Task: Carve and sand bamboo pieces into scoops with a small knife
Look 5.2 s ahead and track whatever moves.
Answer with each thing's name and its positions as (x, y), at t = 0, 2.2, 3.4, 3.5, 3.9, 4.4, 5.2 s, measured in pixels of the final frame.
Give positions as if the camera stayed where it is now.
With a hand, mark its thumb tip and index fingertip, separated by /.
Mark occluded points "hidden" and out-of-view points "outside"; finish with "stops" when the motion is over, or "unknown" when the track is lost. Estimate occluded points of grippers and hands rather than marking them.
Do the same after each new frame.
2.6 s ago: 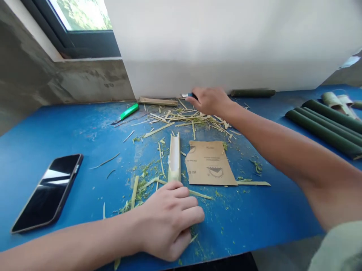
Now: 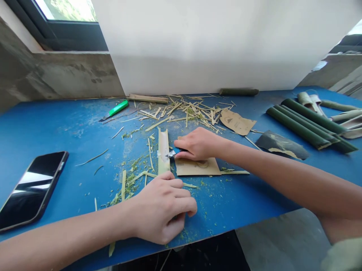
half-carved bamboo scoop: (164, 166) (85, 143) (55, 178) (99, 176) (174, 174) stops
blue and black utility knife: (180, 151) (196, 127) (195, 127) (194, 127) (195, 125) (189, 163) (182, 148)
right hand: (172, 157)/(179, 149) (187, 130)/(193, 128) (187, 130)/(192, 127) (186, 130)/(192, 126) (188, 126)/(193, 128) (181, 169)/(192, 167) (176, 156)/(183, 148)

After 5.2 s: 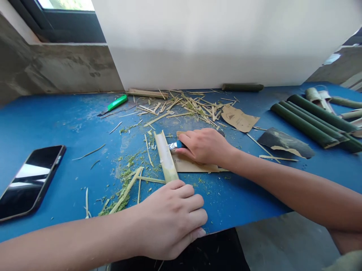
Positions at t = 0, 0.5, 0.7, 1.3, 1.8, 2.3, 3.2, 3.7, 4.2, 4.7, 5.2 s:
half-carved bamboo scoop: (169, 170) (170, 171) (170, 169) (171, 170) (171, 170) (171, 171) (171, 170) (171, 169) (164, 157) (162, 142) (166, 146)
blue and black utility knife: (181, 145) (201, 137) (184, 149) (191, 112) (188, 164) (186, 151) (189, 160) (193, 125) (207, 121) (208, 118) (204, 119)
left hand: (206, 233)/(192, 229) (202, 239)/(189, 230) (203, 235)/(189, 229) (203, 239)/(188, 229) (204, 231)/(192, 225) (203, 236)/(189, 231) (206, 239)/(189, 230) (204, 247)/(188, 227) (170, 185)/(170, 163) (131, 152)/(132, 138) (153, 157)/(149, 147)
right hand: (174, 152)/(182, 145) (190, 141)/(197, 139) (176, 154)/(183, 150) (181, 114)/(190, 116) (179, 167)/(195, 170) (180, 153)/(189, 147) (180, 168)/(192, 163) (183, 129)/(192, 128) (196, 122)/(203, 125) (200, 119)/(205, 122) (198, 119)/(203, 125)

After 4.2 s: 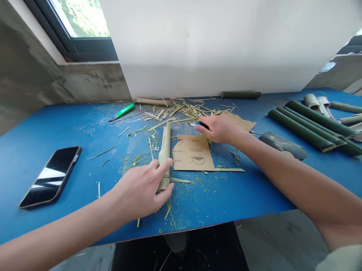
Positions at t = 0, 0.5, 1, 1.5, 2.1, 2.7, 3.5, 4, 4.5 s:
half-carved bamboo scoop: (165, 157) (163, 144) (167, 148) (173, 156) (170, 153) stops
blue and black utility knife: (204, 125) (205, 123) (201, 123) (187, 148) (185, 150) (181, 153) (180, 155) (180, 155) (184, 157)
left hand: (170, 182)/(170, 163) (136, 151)/(137, 140) (155, 157)/(152, 149) (173, 165)/(167, 161) (183, 192)/(177, 196) (186, 195)/(171, 197) (186, 189)/(172, 195) (184, 189)/(170, 195) (182, 189)/(169, 196)
right hand: (194, 127)/(201, 129) (197, 124)/(203, 126) (196, 124)/(201, 129) (182, 148)/(185, 151) (184, 148)/(189, 152) (182, 155)/(187, 156) (190, 156)/(186, 157) (179, 152)/(184, 161) (178, 158)/(185, 160)

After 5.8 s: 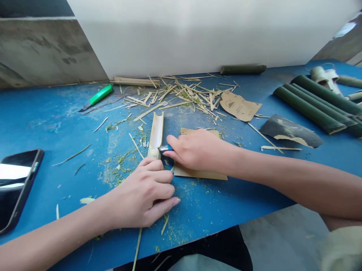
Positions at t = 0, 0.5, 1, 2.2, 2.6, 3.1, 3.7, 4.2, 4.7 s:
blue and black utility knife: (169, 149) (175, 124) (169, 147) (169, 149) (171, 152) (167, 151) (163, 149) (163, 148) (175, 117)
left hand: (177, 197)/(159, 207) (176, 197)/(155, 208) (182, 203)/(160, 213) (183, 202)/(164, 208) (182, 196)/(163, 209) (174, 192)/(159, 210) (179, 198)/(162, 208) (175, 196)/(157, 206) (174, 198)/(156, 208)
right hand: (164, 153)/(173, 147) (168, 132)/(176, 124) (165, 143)/(178, 157) (168, 147)/(177, 153) (166, 154)/(176, 152) (164, 153)/(174, 154) (161, 149)/(174, 157) (159, 154)/(169, 146) (166, 127)/(174, 120)

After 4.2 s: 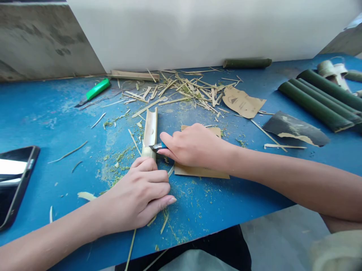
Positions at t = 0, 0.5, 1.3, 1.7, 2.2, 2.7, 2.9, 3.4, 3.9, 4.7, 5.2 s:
blue and black utility knife: (163, 146) (176, 114) (175, 144) (173, 145) (169, 149) (156, 148) (159, 147) (164, 148) (166, 146) (162, 150) (169, 139)
left hand: (175, 195)/(156, 206) (174, 197)/(155, 208) (180, 200)/(160, 208) (181, 195)/(162, 205) (180, 191)/(163, 204) (174, 202)/(163, 204) (165, 192)/(175, 200) (162, 191)/(178, 194) (160, 190)/(179, 192) (161, 192)/(178, 200) (158, 192)/(176, 195)
right hand: (159, 151)/(169, 143) (166, 124)/(175, 116) (165, 150)/(175, 151) (167, 151)/(174, 148) (169, 153)/(171, 148) (161, 152)/(164, 148) (164, 150)/(164, 146) (167, 150)/(166, 146) (165, 152)/(169, 146) (157, 152)/(170, 149) (161, 142)/(170, 142)

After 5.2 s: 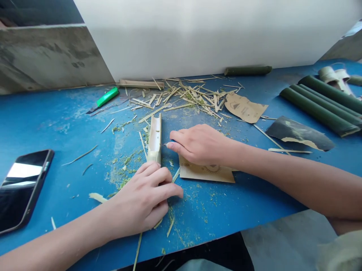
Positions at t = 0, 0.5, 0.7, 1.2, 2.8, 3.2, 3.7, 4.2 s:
half-carved bamboo scoop: (154, 155) (155, 154) (156, 154) (154, 154) (75, 95) (79, 107) (92, 142) (166, 150)
blue and black utility knife: (174, 142) (168, 150) (178, 126) (192, 137) (228, 147) (221, 143) (222, 142) (199, 128)
right hand: (167, 146)/(175, 145) (162, 151)/(171, 147) (167, 131)/(174, 126) (173, 147)/(185, 136) (220, 127)/(217, 121) (206, 133)/(207, 125) (195, 133)/(197, 126) (182, 138)/(189, 131)

